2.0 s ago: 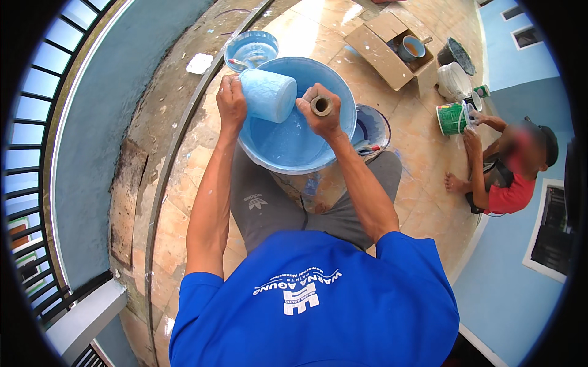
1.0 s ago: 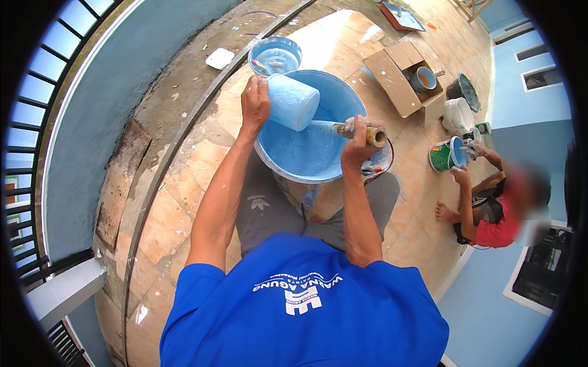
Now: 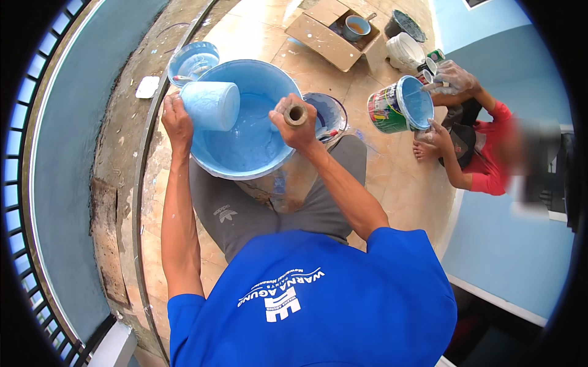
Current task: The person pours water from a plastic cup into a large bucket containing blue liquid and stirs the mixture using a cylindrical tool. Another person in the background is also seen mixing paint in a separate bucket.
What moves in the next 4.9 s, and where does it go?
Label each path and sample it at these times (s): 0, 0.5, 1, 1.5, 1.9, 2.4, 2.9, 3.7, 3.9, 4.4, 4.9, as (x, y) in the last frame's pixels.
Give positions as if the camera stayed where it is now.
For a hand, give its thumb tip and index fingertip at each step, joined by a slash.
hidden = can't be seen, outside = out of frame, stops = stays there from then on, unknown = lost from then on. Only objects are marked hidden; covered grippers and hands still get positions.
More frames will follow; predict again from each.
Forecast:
translucent plastic cup coated in blue paint: (210, 106) (213, 103) (215, 102) (216, 104) (219, 103) (237, 116) (239, 128) (242, 125) (242, 115) (240, 101) (234, 90)
bamboo stirring stick: (289, 117) (267, 129) (283, 115) (264, 138) (300, 132) (306, 114) (301, 119) (298, 123) (298, 126) stops
left hand: (174, 96)/(180, 90) (179, 92)/(183, 88) (183, 91)/(187, 89) (191, 90)/(190, 90) (232, 106)/(224, 106) (237, 127)/(238, 128) (237, 126)/(238, 127) (234, 130)/(235, 129) (233, 125)/(234, 122) (225, 121)/(227, 118) (216, 113)/(218, 109)
right hand: (270, 114)/(281, 116) (255, 125)/(269, 129) (272, 107)/(283, 111) (252, 140)/(265, 140) (287, 124)/(302, 130) (288, 106)/(301, 109) (284, 114)/(296, 118) (283, 118)/(294, 122) (282, 121)/(293, 125) stops

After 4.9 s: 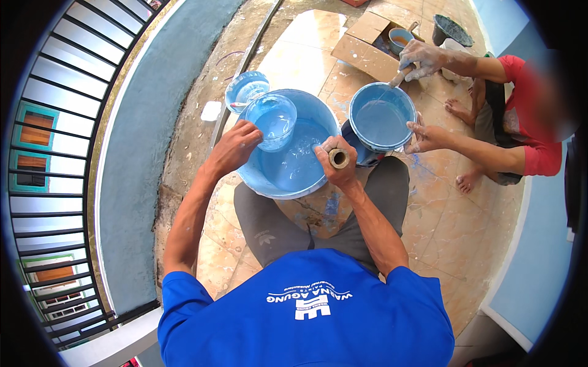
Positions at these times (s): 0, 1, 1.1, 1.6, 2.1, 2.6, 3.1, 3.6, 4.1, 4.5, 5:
translucent plastic cup coated in blue paint: (272, 122) (325, 125) (336, 126) (341, 129) (346, 120) (350, 97) (342, 96) (275, 134) (288, 153) (296, 160) (285, 136)
bamboo stirring stick: (331, 155) (310, 180) (310, 181) (312, 174) (312, 175) (310, 175) (312, 179) (321, 150) (330, 155) (326, 166) (328, 166)
left hand: (258, 142)/(259, 139) (299, 139)/(306, 135) (312, 137)/(317, 133) (355, 123)/(350, 118) (371, 123)/(368, 121) (369, 147)/(365, 140) (346, 128)/(351, 125) (274, 149)/(272, 148) (295, 148)/(299, 149) (298, 155)/(301, 155) (279, 142)/(281, 141)
right hand: (317, 149)/(326, 154) (290, 190)/(303, 190) (289, 191)/(302, 191) (287, 189)/(300, 189) (286, 189)/(301, 189) (288, 186)/(303, 187) (298, 179)/(306, 182) (305, 142)/(317, 147) (316, 146)/(326, 152) (309, 158)/(320, 164) (311, 158)/(321, 164)

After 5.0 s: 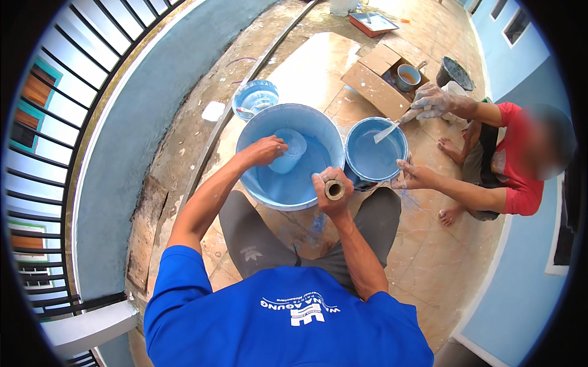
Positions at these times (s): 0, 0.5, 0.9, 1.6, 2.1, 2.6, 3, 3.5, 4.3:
translucent plastic cup coated in blue paint: (287, 150) (312, 133) (344, 149) (350, 148) (363, 153) (308, 144) (272, 150) stops
bamboo stirring stick: (330, 185) (317, 191) (311, 194) (299, 198) (303, 197) (308, 193) (316, 145) (303, 180) (305, 137)
left hand: (280, 155)/(282, 154) (292, 145)/(295, 142) (344, 151)/(343, 150) (371, 157)/(368, 155) (384, 161)/(382, 160) (297, 147)/(299, 145) (268, 160)/(268, 157) stops
right hand: (315, 176)/(324, 183) (299, 193)/(310, 196) (286, 202)/(301, 204) (280, 195)/(295, 199) (287, 191)/(301, 197) (291, 187)/(304, 192) (307, 130)/(315, 138) (283, 178)/(294, 181) (297, 123)/(303, 131)

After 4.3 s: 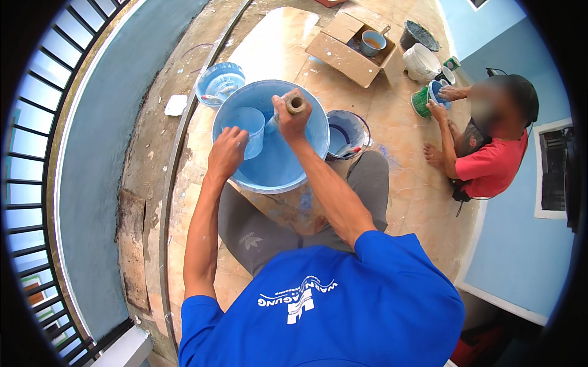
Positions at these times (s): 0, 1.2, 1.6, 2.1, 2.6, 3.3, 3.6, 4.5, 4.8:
bamboo stirring stick: (285, 112) (299, 153) (284, 143) (291, 153) (297, 117) (297, 124) (287, 142) (286, 151) (296, 131)
right hand: (275, 98)/(282, 106) (286, 150)/(300, 151) (271, 133)/(281, 138) (284, 144)/(294, 149) (289, 103)/(296, 110) (281, 117)/(290, 123) (275, 133)/(285, 139) (273, 144)/(284, 149) (280, 128)/(291, 132)

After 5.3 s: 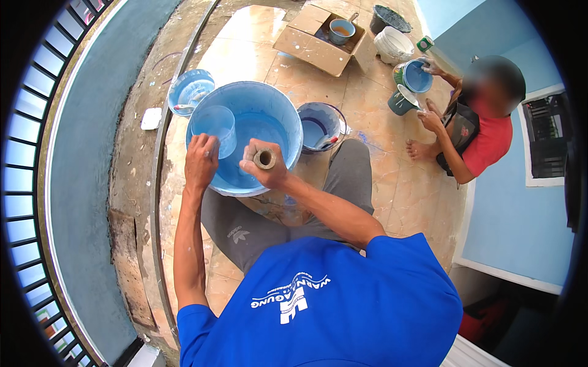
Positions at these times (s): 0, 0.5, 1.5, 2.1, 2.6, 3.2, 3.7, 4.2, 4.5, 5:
bamboo stirring stick: (258, 161) (259, 127) (260, 136) (272, 130) (251, 142) (258, 123) (274, 129) (261, 118) (266, 143) (267, 115)
right hand: (241, 162)/(252, 162) (240, 120)/(252, 125) (242, 127)/(253, 134) (254, 125)/(265, 129) (232, 138)/(245, 140) (239, 116)/(249, 121) (257, 129)/(267, 132) (252, 104)/(261, 111) (249, 140)/(259, 143) (255, 105)/(264, 111)

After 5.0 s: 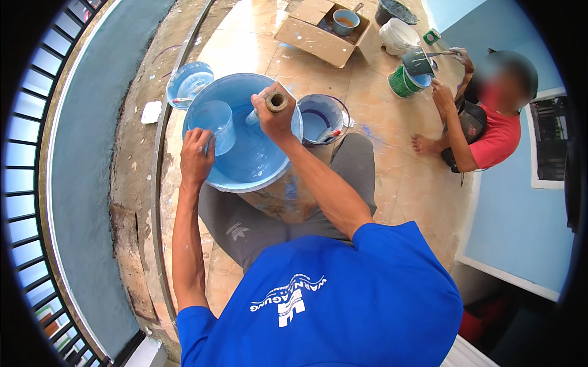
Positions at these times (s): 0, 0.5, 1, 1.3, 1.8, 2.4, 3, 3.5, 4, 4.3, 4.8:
translucent plastic cup coated in blue paint: (212, 127) (214, 127) (212, 128) (213, 127) (212, 128) (213, 126) (214, 127) (217, 126) (217, 126) (217, 129) (224, 146)
bamboo stirring stick: (265, 108) (278, 136) (257, 127) (276, 128) (261, 131) (263, 107) (283, 103) (265, 141) (262, 102) (253, 127) hidden
right hand: (253, 97)/(262, 104) (263, 135)/(277, 140) (240, 120)/(249, 126) (260, 124)/(272, 130) (243, 124)/(254, 128) (259, 89)/(266, 96) (274, 84)/(282, 90) (253, 141)/(264, 143) (264, 80)/(268, 85) (237, 123)/(245, 124) (257, 84)/(264, 91)

